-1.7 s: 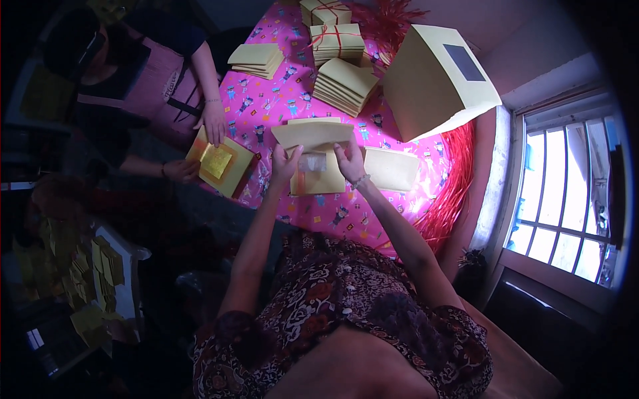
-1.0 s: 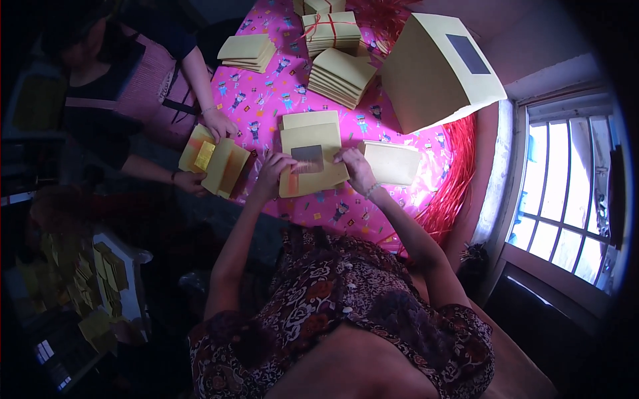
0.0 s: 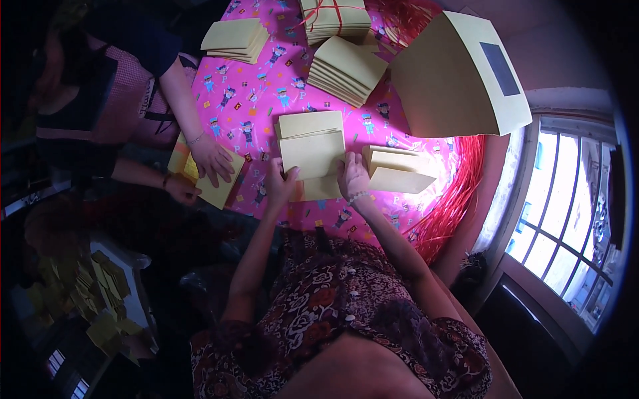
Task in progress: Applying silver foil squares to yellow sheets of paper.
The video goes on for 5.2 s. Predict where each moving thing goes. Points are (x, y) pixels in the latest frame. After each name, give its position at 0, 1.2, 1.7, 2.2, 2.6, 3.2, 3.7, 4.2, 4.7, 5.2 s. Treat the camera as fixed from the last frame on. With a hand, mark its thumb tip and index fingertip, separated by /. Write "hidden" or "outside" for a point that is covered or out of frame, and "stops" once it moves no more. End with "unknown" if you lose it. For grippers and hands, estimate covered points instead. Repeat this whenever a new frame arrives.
yellow paper sheets with silver foil: (313, 155) (312, 152) (313, 150) (312, 153) (312, 152) (313, 147) (353, 163) (387, 164) (387, 165) (397, 172)
left hand: (297, 169)/(285, 163) (307, 167)/(297, 162) (315, 171)/(299, 160) (303, 176)/(297, 175) (299, 177)/(295, 175) (277, 154)/(277, 149) (315, 170)/(317, 156) (356, 159)/(352, 152) (359, 165)/(352, 154) (346, 167)/(345, 152)
right hand: (340, 162)/(347, 157) (335, 155)/(345, 152) (324, 169)/(331, 163) (325, 172)/(330, 168) (324, 171)/(329, 165) (321, 167)/(320, 160) (401, 182)/(403, 177) (409, 164)/(403, 165) (406, 169)/(411, 163) (413, 167)/(421, 159)

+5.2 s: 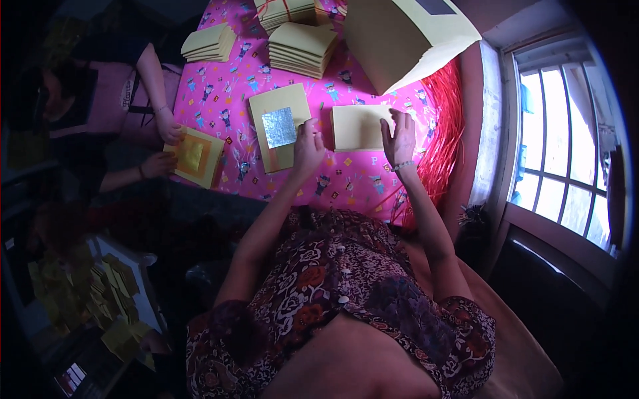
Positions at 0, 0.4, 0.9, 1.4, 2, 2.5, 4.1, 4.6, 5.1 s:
yellow paper sheets with silver foil: (281, 127) (284, 127) (285, 128) (284, 127) (284, 127) (282, 127) (282, 111) stops
left hand: (317, 134)/(313, 120) (264, 159)/(272, 145) (260, 150)/(270, 144) (259, 156)/(270, 145) (280, 175)/(276, 147) (279, 165)/(273, 153) (265, 116)/(253, 116) (286, 122)/(270, 117) (279, 129)/(270, 125)
right hand: (382, 122)/(389, 113) (311, 165)/(306, 150) (308, 156)/(312, 151) (308, 148)/(313, 146) (305, 152)/(309, 145) (308, 156)/(307, 146) (303, 106)/(313, 102) (296, 105)/(304, 96) (297, 125)/(301, 120)

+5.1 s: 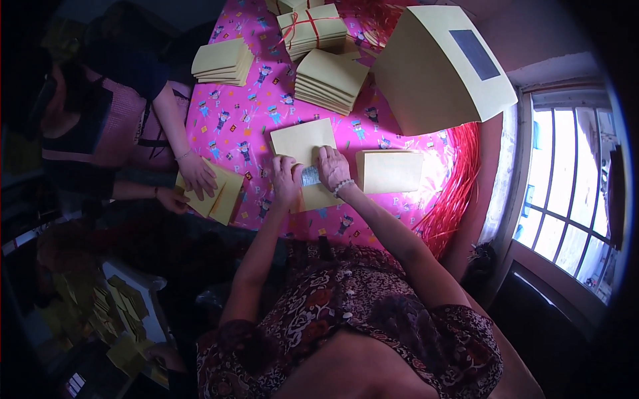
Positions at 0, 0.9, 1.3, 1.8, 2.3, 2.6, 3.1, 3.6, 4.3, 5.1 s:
yellow paper sheets with silver foil: (304, 143) (303, 143) (301, 141) (297, 136) (386, 164) (382, 163) (380, 164) (385, 163) (391, 168) (391, 168)
left hand: (301, 165)/(292, 160) (289, 160)/(279, 156) (281, 154)/(271, 154) (275, 156)/(274, 146) (363, 172)/(359, 161) (359, 171)/(352, 162) (358, 170)/(348, 159) (360, 167)/(344, 148) (281, 185)/(289, 172) (278, 182)/(291, 173)
right hand: (318, 160)/(322, 155) (315, 162)/(314, 156) (313, 161)/(311, 155) (329, 153)/(343, 131) (412, 168)/(413, 161) (406, 168)/(406, 163) (404, 169)/(408, 164) (414, 164)/(417, 158) (333, 198)/(326, 184) (330, 191)/(332, 185)

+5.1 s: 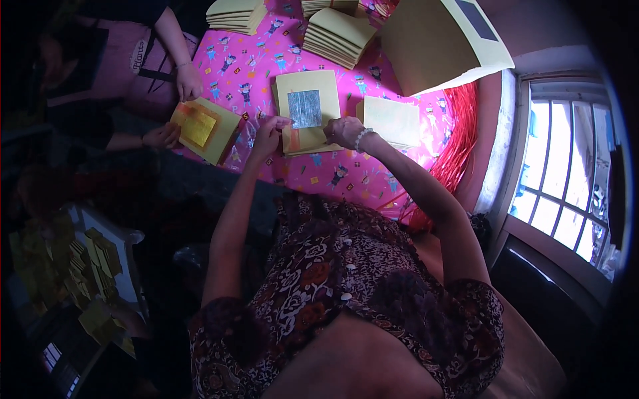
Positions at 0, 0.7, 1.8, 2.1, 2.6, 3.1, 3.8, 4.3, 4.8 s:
yellow paper sheets with silver foil: (308, 110) (307, 109) (306, 96) (305, 96) (303, 95) (304, 88) (304, 92) (303, 88) (323, 77)
left hand: (275, 129)/(289, 121) (274, 131)/(288, 121) (288, 103)/(279, 109) (286, 102)/(277, 105) (292, 101)/(281, 99) (304, 105)/(286, 97) (303, 108)/(286, 100) (281, 101)/(269, 101) (300, 90)/(297, 86)
right hand: (328, 142)/(330, 137) (326, 140)/(327, 136) (326, 94)/(339, 98) (324, 93)/(338, 98) (325, 93)/(337, 97) (313, 101)/(321, 96) (314, 112)/(319, 107) (312, 110)/(311, 105) (364, 88)/(377, 73)

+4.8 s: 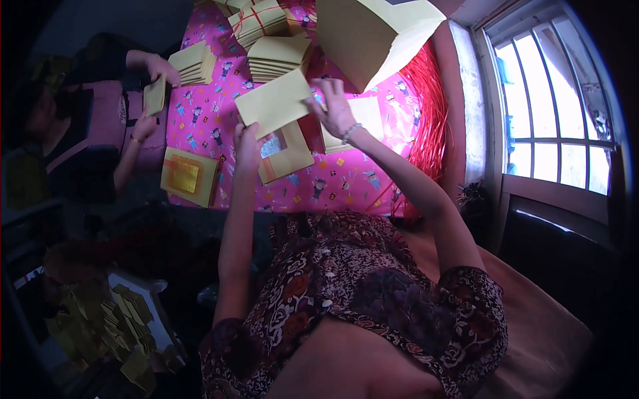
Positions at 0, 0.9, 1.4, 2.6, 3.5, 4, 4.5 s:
yellow paper sheets with silver foil: (274, 103) (346, 125) (348, 124) (348, 118) stops
left hand: (257, 121)/(255, 118) (328, 137)/(319, 133) (330, 135)/(314, 125) (252, 166)/(261, 156) (254, 166)/(261, 156) (253, 167)/(262, 156) (259, 156)/(256, 146)
right hand: (310, 100)/(317, 82) (374, 126)/(376, 119) (379, 123)/(382, 112) (299, 165)/(300, 160) (296, 164)/(298, 159) (295, 163)/(299, 159) (288, 141)/(291, 137)

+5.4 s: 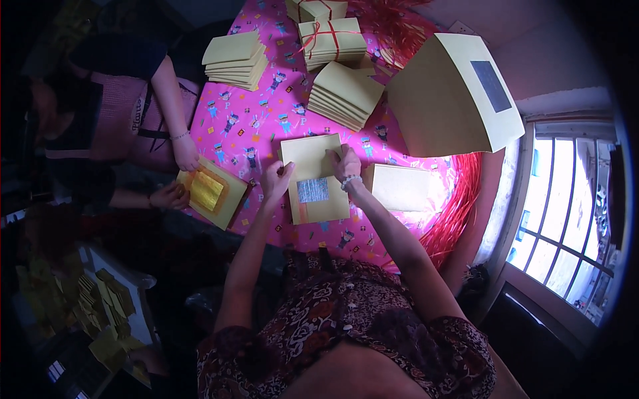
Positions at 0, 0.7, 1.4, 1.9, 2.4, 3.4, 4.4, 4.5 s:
yellow paper sheets with silver foil: (310, 158) (310, 156) (310, 154) (309, 154) (308, 149) (383, 177) (390, 176) (391, 176)
left hand: (293, 164)/(286, 172) (295, 163)/(284, 159) (311, 172)/(304, 168) (301, 180)/(299, 178) (288, 161)/(278, 163) (365, 184)/(360, 175) (367, 179)/(355, 166) (367, 178)/(354, 166)
right hand: (329, 152)/(341, 149) (329, 151)/(341, 149) (322, 175)/(329, 170) (322, 175)/(328, 168) (319, 175)/(319, 170) (408, 188)/(410, 183) (422, 183)/(431, 176) (426, 182)/(435, 175)

